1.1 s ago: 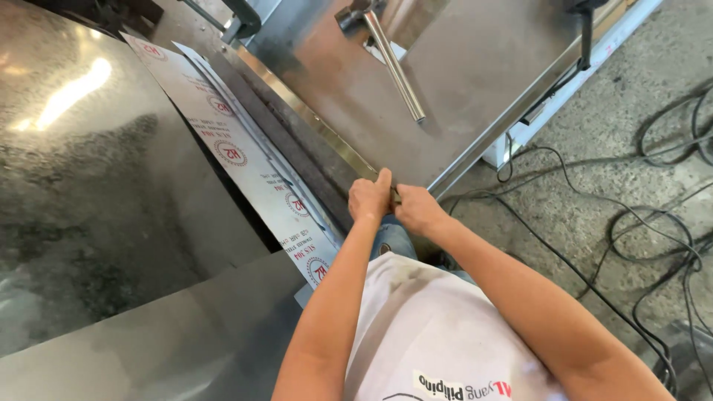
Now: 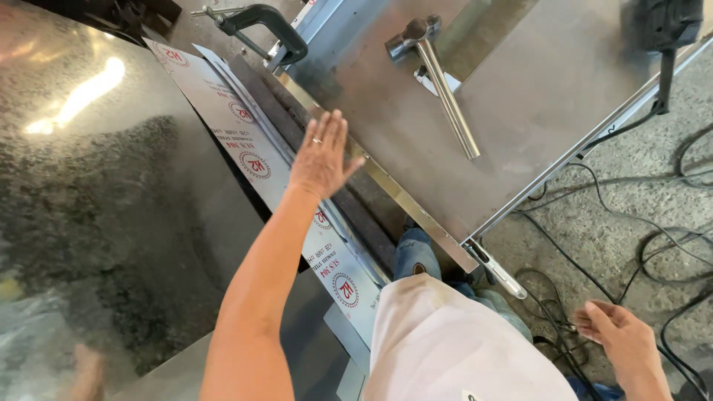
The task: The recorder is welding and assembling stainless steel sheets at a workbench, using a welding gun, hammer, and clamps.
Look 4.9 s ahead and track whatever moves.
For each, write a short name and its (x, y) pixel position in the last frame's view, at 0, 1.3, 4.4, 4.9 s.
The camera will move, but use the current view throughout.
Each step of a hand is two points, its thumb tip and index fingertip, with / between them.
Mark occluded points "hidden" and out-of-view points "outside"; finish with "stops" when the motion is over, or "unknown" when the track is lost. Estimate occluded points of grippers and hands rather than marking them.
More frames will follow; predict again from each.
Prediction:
left hand: (363, 158)/(343, 119) (398, 176)/(376, 148) (453, 203)/(433, 216) (345, 123)/(293, 116)

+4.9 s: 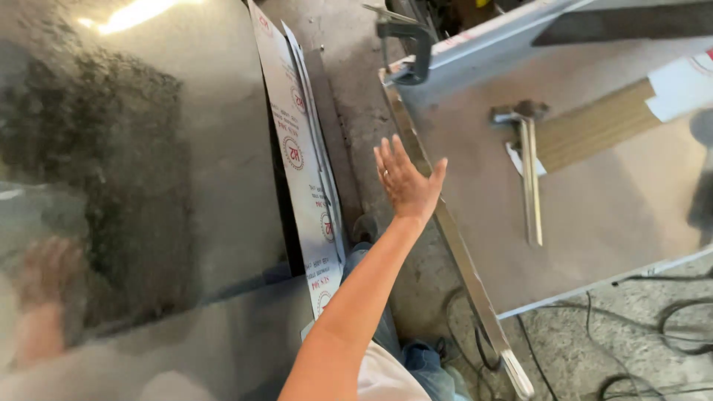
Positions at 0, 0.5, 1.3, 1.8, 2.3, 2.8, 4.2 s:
black welding torch: hidden (485, 292) (381, 140) (377, 115) stops
left hand: (445, 164)/(400, 135) (414, 119)/(376, 81) (372, 183)/(390, 180) (369, 128)/(386, 127) stops

